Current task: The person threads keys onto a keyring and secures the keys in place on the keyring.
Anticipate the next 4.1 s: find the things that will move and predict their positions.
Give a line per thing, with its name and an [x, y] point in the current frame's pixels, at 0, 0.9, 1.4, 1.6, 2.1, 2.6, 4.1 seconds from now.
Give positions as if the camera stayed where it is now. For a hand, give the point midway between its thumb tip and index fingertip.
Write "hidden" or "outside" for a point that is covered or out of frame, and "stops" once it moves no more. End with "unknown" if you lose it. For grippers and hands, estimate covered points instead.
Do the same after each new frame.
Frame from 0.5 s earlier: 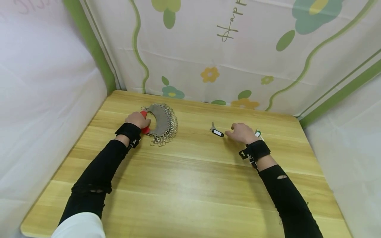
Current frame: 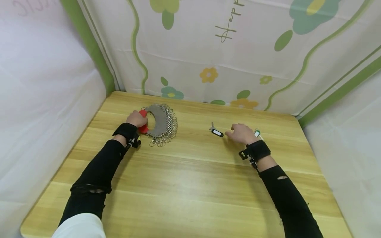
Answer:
metal keyring plate with red handle: [158, 124] [158, 126] [160, 127] [161, 126] [170, 124] [168, 127] [182, 134]
left hand: [140, 118] [145, 118] [150, 118] [152, 117] [159, 113] [159, 117] [171, 120]

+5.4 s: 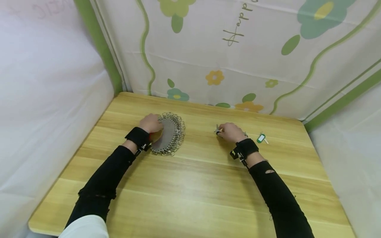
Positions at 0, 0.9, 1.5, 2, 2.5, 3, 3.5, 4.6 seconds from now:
key with black tag: [218, 131] hidden hidden [205, 133] [203, 134] [198, 135] stops
left hand: [159, 124] [181, 132] [184, 130] [190, 132] [192, 131] [192, 126] [189, 130] [187, 130]
right hand: [219, 133] [215, 133] [206, 130] [203, 129] [198, 129] [191, 130] stops

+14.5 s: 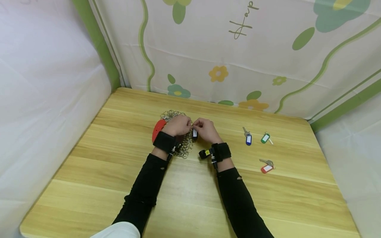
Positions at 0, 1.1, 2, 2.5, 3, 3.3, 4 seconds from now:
left hand: [189, 127] [190, 128] [190, 129] [191, 132] [191, 132] [189, 131] [179, 130]

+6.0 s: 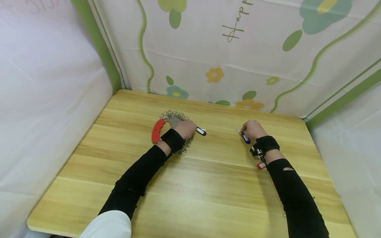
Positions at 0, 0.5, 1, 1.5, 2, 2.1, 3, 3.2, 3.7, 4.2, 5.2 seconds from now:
key with blue tag: [244, 136] [245, 133] [230, 130] [213, 133] [202, 137] [201, 136] [197, 134] stops
right hand: [244, 132] [244, 128] [235, 125] [212, 125] [198, 132] [196, 131] [192, 129] stops

